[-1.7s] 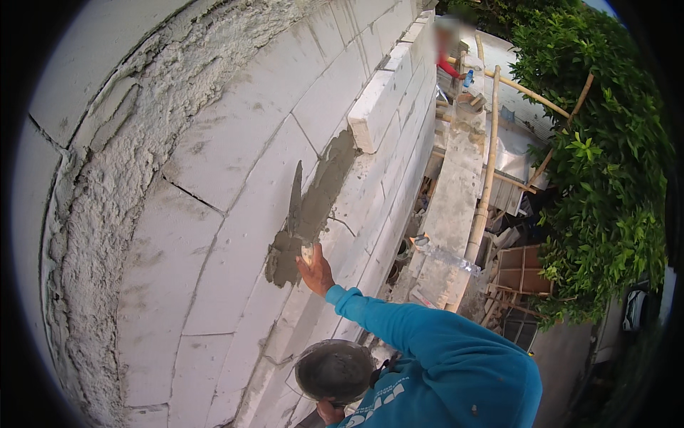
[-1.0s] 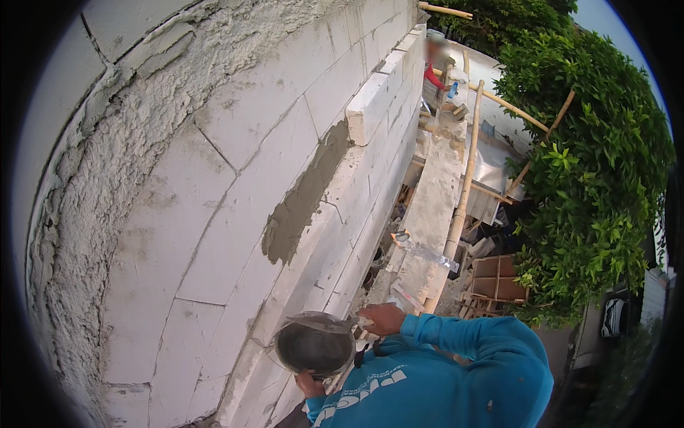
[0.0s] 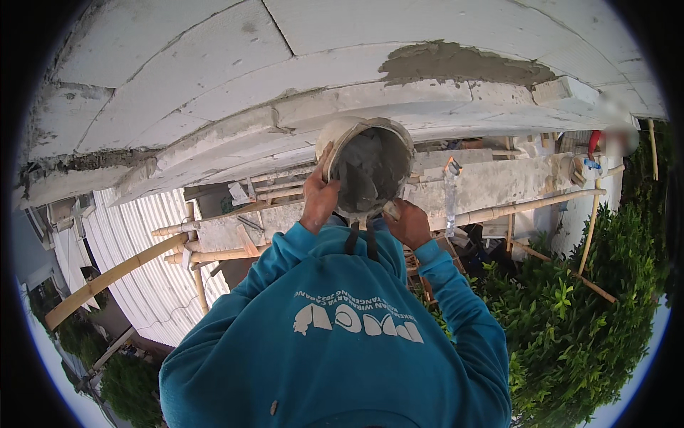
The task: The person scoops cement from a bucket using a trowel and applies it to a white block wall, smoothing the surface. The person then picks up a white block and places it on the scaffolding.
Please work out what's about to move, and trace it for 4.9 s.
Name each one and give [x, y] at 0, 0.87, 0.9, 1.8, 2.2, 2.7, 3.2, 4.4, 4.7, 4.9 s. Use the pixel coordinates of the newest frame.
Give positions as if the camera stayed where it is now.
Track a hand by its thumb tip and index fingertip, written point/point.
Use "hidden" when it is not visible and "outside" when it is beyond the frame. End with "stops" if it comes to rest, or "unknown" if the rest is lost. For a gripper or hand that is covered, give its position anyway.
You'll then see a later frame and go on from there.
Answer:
dark mortar bucket: [367, 167] [421, 154] [422, 153] [354, 187] [348, 189] [363, 180] [360, 187] [410, 161] [411, 154] [415, 151]
wooden-handled trowel: [369, 195] [435, 172] [437, 170] [536, 112] [567, 110] [585, 114] [583, 120] [408, 187] [421, 172] [424, 174]
left hand: [334, 182]/[337, 157] [391, 172]/[393, 153] [393, 171]/[395, 153] [331, 214]/[325, 205] [330, 217]/[323, 207] [342, 208]/[337, 197] [338, 213]/[333, 204] [378, 179]/[377, 156] [381, 170]/[381, 150] [386, 167]/[387, 149]
right hand: [386, 216]/[395, 203] [434, 210]/[441, 203] [437, 209]/[443, 202] [527, 130]/[528, 136] [568, 123]/[565, 132] [582, 135]/[581, 145] [580, 144]/[577, 152] [420, 227]/[422, 227] [422, 223]/[424, 225] [422, 221]/[424, 223]

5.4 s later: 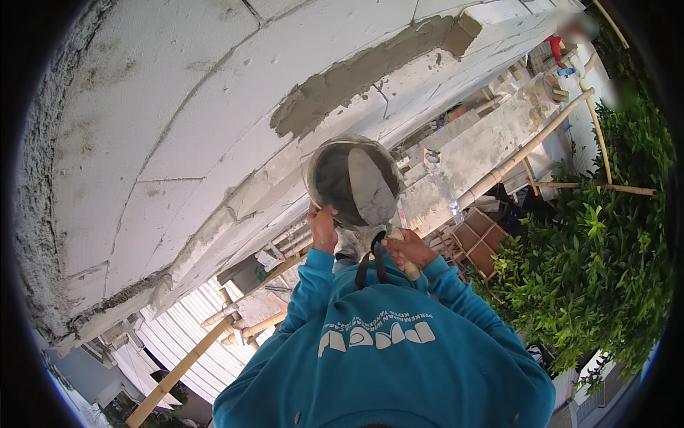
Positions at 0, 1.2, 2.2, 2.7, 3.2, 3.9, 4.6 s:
dark mortar bucket: [352, 182] [301, 250] [293, 258] [310, 252] [317, 247] [298, 256] [292, 256]
wooden-handled trowel: [373, 195] [360, 111] [411, 91] [451, 74] [408, 107] [315, 170] [359, 146]
left hand: [332, 208]/[328, 193] [295, 285]/[289, 274] [281, 286]/[274, 274] [298, 281]/[291, 273] [306, 275]/[299, 270] [289, 283]/[284, 278] [284, 283]/[277, 278]
right hand: [385, 241]/[388, 243] [318, 128]/[333, 131] [387, 105]/[389, 109] [454, 85]/[459, 96] [426, 116]/[433, 130] [330, 193]/[343, 196] [381, 177]/[389, 161]

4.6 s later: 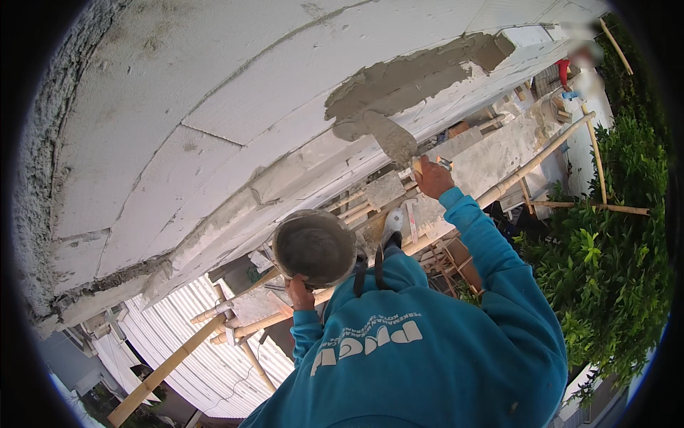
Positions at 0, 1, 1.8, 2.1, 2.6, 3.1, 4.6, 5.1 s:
dark mortar bucket: [314, 248] [330, 238] [340, 240] [341, 241] [347, 243] [349, 251] [344, 231] [328, 234]
wooden-handled trowel: [397, 142] [443, 112] [480, 91] [493, 107] [480, 83] [483, 111] [439, 113] [388, 142]
left hand: [303, 276]/[296, 271] [317, 270]/[310, 260] [328, 272]/[321, 260] [333, 278]/[326, 266] [336, 278]/[328, 263] [339, 284]/[334, 271] [330, 263]/[323, 254] [314, 265]/[307, 259]
right hand: [415, 174]/[423, 160] [452, 144]/[461, 137] [482, 115]/[490, 117] [498, 132]/[504, 136] [465, 108]/[474, 109] [480, 145]/[485, 139] [435, 158]/[447, 147] [387, 192]/[400, 178]

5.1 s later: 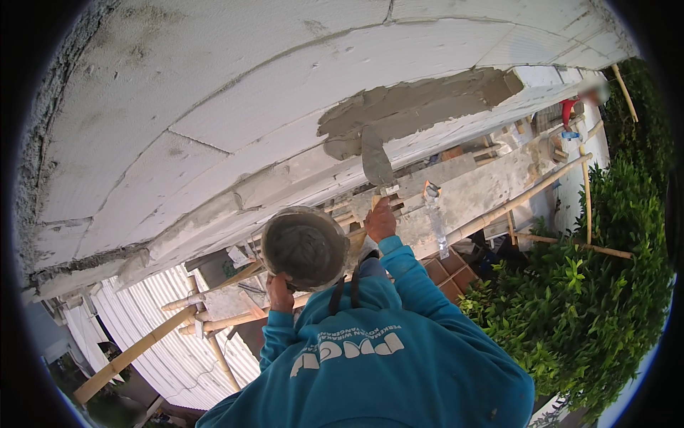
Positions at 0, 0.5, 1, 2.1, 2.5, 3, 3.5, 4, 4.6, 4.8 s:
dark mortar bucket: [305, 248] [289, 254] [289, 239] [306, 221] [303, 223] [287, 235] [280, 253] [292, 242] [309, 231] [311, 230]
wooden-handled trowel: [376, 164] [353, 182] [369, 210] [321, 247] [323, 243] [346, 229] [357, 154] [322, 246] [338, 239] [352, 246]
left hand: [287, 277]/[281, 270] [271, 280]/[266, 270] [267, 266]/[265, 253] [280, 241]/[277, 228] [278, 244]/[275, 232] [265, 258]/[263, 248] [263, 275]/[258, 267] [278, 267]/[273, 250] [294, 259]/[288, 244] [299, 262]/[290, 246]
right hand: [368, 214]/[383, 201] [365, 223]/[370, 210] [376, 257]/[386, 242] [340, 287]/[342, 288] [339, 294]/[341, 292] [335, 289]/[336, 281] [306, 206]/[317, 199] [358, 269]/[364, 253] [375, 267]/[381, 251] [401, 262]/[402, 243]

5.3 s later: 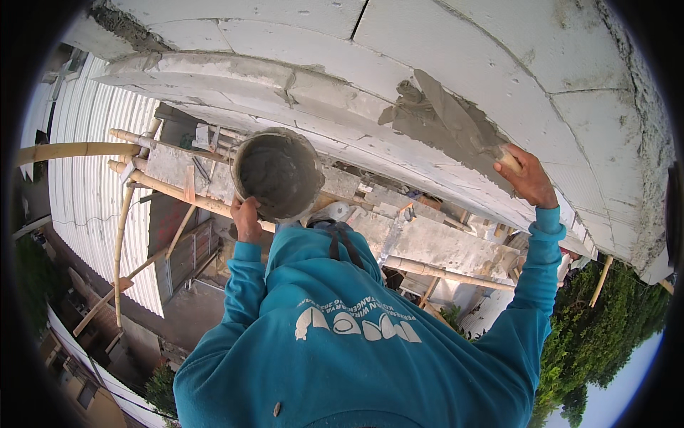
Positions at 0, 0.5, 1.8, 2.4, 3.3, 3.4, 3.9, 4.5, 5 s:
dark mortar bucket: [277, 175] [235, 208] [250, 202] [251, 190] [282, 166] [290, 163] [340, 172] [384, 196] [444, 208]
wooden-handled trowel: [460, 122] [422, 134] [457, 138] [478, 159] [537, 187] [524, 200] [352, 198] [388, 221] [431, 224]
left hand: [254, 200]/[251, 187] [221, 242]/[213, 229] [232, 231]/[227, 221] [230, 222]/[226, 207] [251, 186]/[252, 176] [257, 182]/[258, 169] [309, 164]/[315, 153] [361, 179]/[375, 168] [430, 193]/[436, 185]
right hand: [494, 165]/[500, 154] [430, 168]/[433, 156] [475, 172]/[478, 159] [496, 184]/[501, 170] [537, 217]/[543, 206] [514, 237]/[522, 228] [340, 232]/[354, 225] [379, 250]/[382, 251] [421, 307]/[420, 308]

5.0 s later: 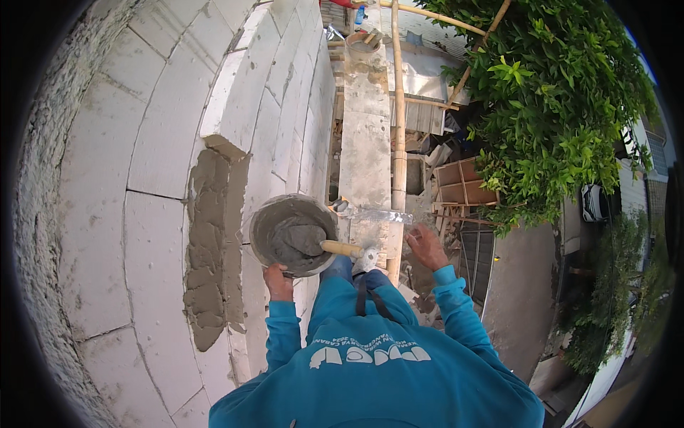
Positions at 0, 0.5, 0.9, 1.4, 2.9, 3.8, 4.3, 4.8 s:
dark mortar bucket: [293, 235] [299, 176] [313, 160] [312, 152] [322, 136] [304, 188] [371, 272] [427, 256]
wooden-handled trowel: [314, 242] [319, 184] [331, 163] [329, 151] [343, 129] [304, 170] [357, 258] [407, 251]
brownish bucket with a wooden tool in it: [364, 45] [364, 45] [364, 45] [364, 45] [360, 43] [344, 85] [328, 113] [324, 130]
left hand: [281, 267]/[274, 256] [282, 205]/[280, 201] [302, 181]/[291, 177] [307, 170]/[298, 171] [326, 134]/[314, 143] [329, 197]/[324, 205] [397, 259]/[400, 262] [444, 240]/[443, 239]
right hand: [405, 238]/[410, 231] [399, 221]/[402, 218] [416, 164]/[418, 165] [401, 104]/[403, 105] [361, 45]/[363, 48] [348, 54]/[354, 55] [326, 85]/[332, 85] [313, 109]/[318, 112]

